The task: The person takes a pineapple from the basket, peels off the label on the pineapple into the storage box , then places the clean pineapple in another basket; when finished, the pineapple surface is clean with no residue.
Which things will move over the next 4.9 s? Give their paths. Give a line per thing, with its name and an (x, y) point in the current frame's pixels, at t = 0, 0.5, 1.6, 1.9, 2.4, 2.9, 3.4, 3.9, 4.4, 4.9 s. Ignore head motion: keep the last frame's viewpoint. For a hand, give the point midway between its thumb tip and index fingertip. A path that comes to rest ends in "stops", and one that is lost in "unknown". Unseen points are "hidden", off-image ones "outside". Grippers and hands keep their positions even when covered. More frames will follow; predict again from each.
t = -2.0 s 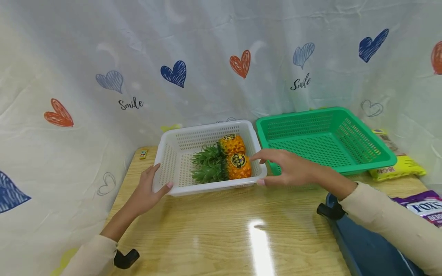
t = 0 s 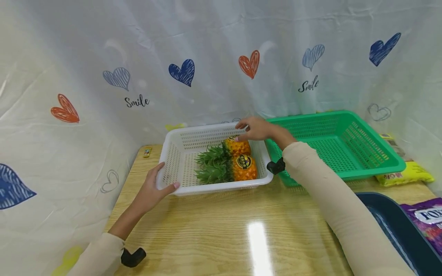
small pineapple: (231, 148) (231, 148) (229, 147) (229, 146) (229, 147) (227, 146) (227, 146) (228, 143) (228, 139) (228, 134)
round black and yellow label: (233, 139) (233, 139) (233, 138) (233, 138) (233, 139) (232, 138) (232, 138) (233, 134) (234, 128) (235, 122)
right hand: (234, 134) (230, 135) (227, 145) (227, 145) (229, 146) (228, 144) (229, 143) (229, 140) (229, 134) (228, 130)

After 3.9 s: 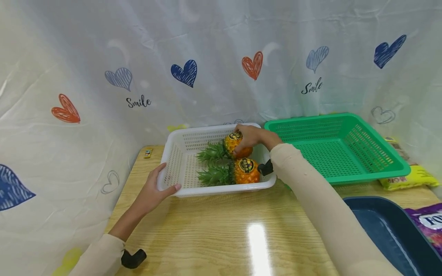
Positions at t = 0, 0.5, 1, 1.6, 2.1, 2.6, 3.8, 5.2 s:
small pineapple: (230, 145) (230, 141) (230, 136) (237, 134) (243, 139) (248, 153) (260, 195) (263, 225)
round black and yellow label: (235, 136) (237, 130) (237, 124) (245, 122) (254, 126) (258, 139) (272, 182) (274, 213)
right hand: (231, 141) (231, 136) (230, 131) (237, 129) (245, 133) (250, 147) (265, 189) (266, 224)

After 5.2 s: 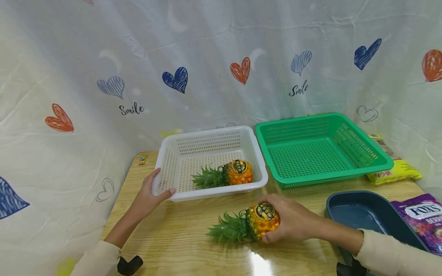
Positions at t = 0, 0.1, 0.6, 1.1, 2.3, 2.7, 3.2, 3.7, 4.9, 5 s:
right hand: (258, 222) (259, 221) (259, 220) (258, 219) (258, 220) (258, 220) (258, 221) (263, 211) (257, 212) (257, 212)

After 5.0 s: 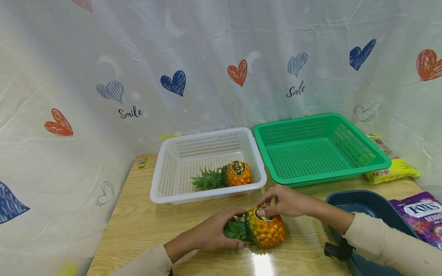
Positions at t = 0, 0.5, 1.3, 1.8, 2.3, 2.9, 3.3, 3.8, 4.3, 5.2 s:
round black and yellow label: (264, 213) (264, 213) (264, 212) (262, 213) (263, 207) (277, 204) (288, 207) (307, 212) (330, 213) (343, 214)
right hand: (257, 212) (257, 213) (259, 211) (257, 210) (257, 205) (275, 200) (289, 202) (308, 206) (328, 205) (345, 208)

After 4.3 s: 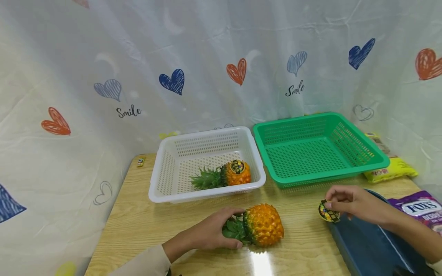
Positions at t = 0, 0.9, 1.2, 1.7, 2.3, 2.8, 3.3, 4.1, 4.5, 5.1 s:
round black and yellow label: (329, 212) (342, 213) (340, 215) stops
right hand: (327, 204) (344, 207) (340, 211) (339, 212) (341, 209) (345, 205) (319, 206) (272, 211) (259, 215) (253, 222)

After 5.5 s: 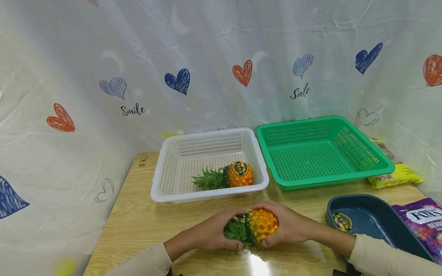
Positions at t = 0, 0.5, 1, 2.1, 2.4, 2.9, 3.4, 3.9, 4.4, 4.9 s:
small pineapple: (258, 227) (259, 225) (272, 219) (304, 194) (308, 183) (312, 163) (317, 149) (316, 144) (316, 141) (312, 142)
left hand: (245, 228) (244, 228) (235, 218) (209, 196) (207, 199) stops
right hand: (255, 226) (258, 225) (272, 217) (308, 190) (311, 178) (314, 158) (319, 143) (320, 137) (318, 135) (313, 136)

